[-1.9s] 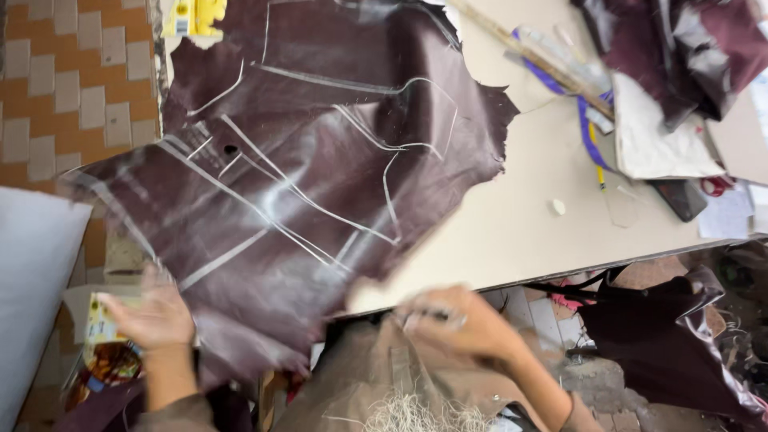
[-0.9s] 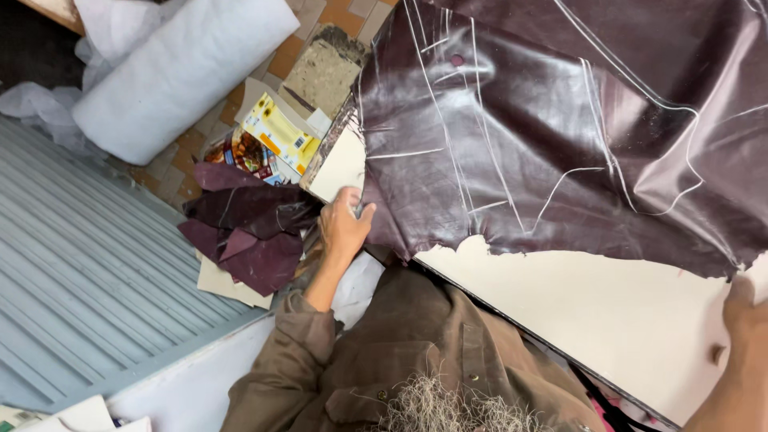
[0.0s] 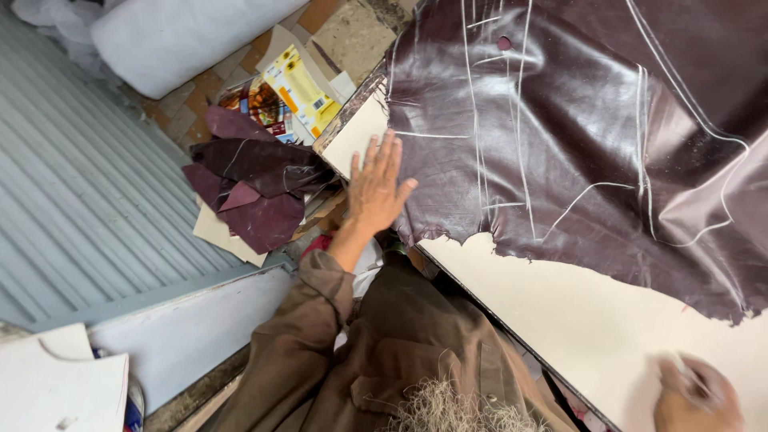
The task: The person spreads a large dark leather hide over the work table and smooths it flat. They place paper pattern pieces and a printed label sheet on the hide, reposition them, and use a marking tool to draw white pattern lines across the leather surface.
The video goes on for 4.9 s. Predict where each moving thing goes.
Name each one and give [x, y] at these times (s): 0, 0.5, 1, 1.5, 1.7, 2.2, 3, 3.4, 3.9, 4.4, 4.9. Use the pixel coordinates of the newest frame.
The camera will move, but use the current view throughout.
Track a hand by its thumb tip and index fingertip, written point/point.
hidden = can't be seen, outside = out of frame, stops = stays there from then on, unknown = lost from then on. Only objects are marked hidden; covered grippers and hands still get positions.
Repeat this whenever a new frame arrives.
large dark maroon leather hide: [600, 138] [600, 138] [600, 138] [600, 138] [600, 138] [600, 138] [600, 138] [600, 138] [600, 138] [591, 145] [562, 154]
white tailor's chalk piece: [680, 365] [405, 141] [473, 213] [482, 240] [433, 199] [371, 175] [487, 270] [479, 272] [399, 192] [529, 323] [624, 360]
left hand: [413, 181]/[395, 140] [389, 176]/[381, 135] [393, 181]/[385, 138] [394, 182]/[386, 138] [377, 156]/[386, 124] [372, 140]/[388, 119] [383, 151]/[380, 125] [383, 186]/[374, 168] [376, 191]/[371, 161] [388, 187]/[378, 176] [372, 173]/[378, 159]
right hand: [661, 356]/[678, 358] [419, 155]/[413, 139] [478, 225]/[476, 208] [472, 250]/[482, 242] [439, 210]/[444, 199] [383, 177]/[385, 169] [499, 283]/[503, 271] [484, 281]/[490, 272] [404, 207]/[406, 194] [531, 333]/[543, 325] [630, 363]/[639, 353]

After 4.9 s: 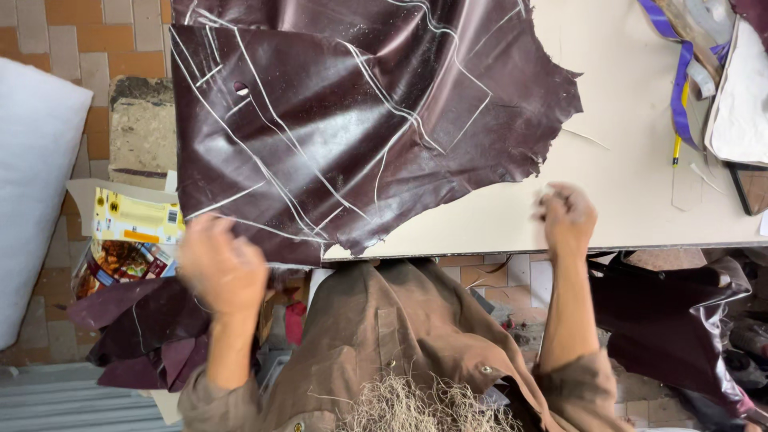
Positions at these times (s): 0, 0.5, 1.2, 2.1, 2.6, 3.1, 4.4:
large dark maroon leather hide: [372, 102] [376, 103] [395, 106] [395, 106] [395, 106] [395, 106] [392, 122]
white tailor's chalk piece: [542, 199] [556, 127] [420, 179] [524, 163] [424, 200] [494, 215] [528, 183]
left hand: [251, 239]/[243, 225] [409, 178]/[416, 151] [353, 205]/[347, 185] [355, 206]/[342, 187] [355, 208]/[344, 189] [354, 211]/[344, 191] [485, 188]/[484, 145]
right hand: [548, 198]/[547, 186] [565, 126]/[561, 121] [431, 182]/[426, 175] [529, 173]/[531, 162] [436, 205]/[430, 192] [490, 221]/[486, 211] [534, 188]/[530, 177]

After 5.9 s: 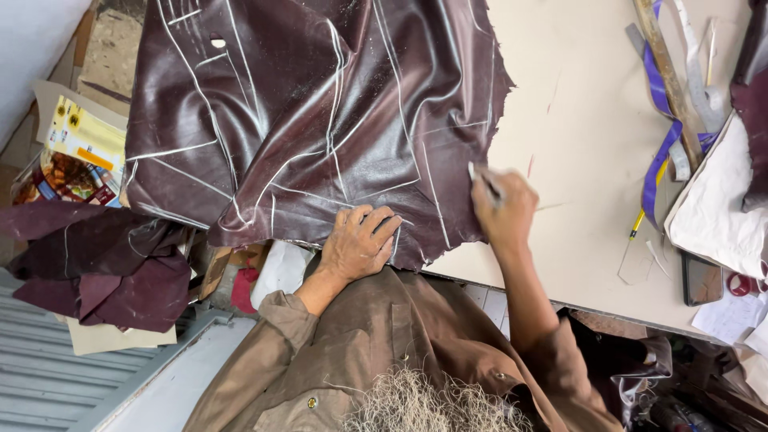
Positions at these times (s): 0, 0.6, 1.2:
large dark maroon leather hide: [330, 114] [330, 114] [328, 89]
white tailor's chalk piece: [473, 172] [503, 241] [550, 213]
left hand: [391, 241]/[399, 218] [369, 228]/[374, 211] [258, 188]/[228, 179]
right hand: [477, 183]/[478, 171] [509, 242]/[510, 231] [472, 168]/[487, 161]

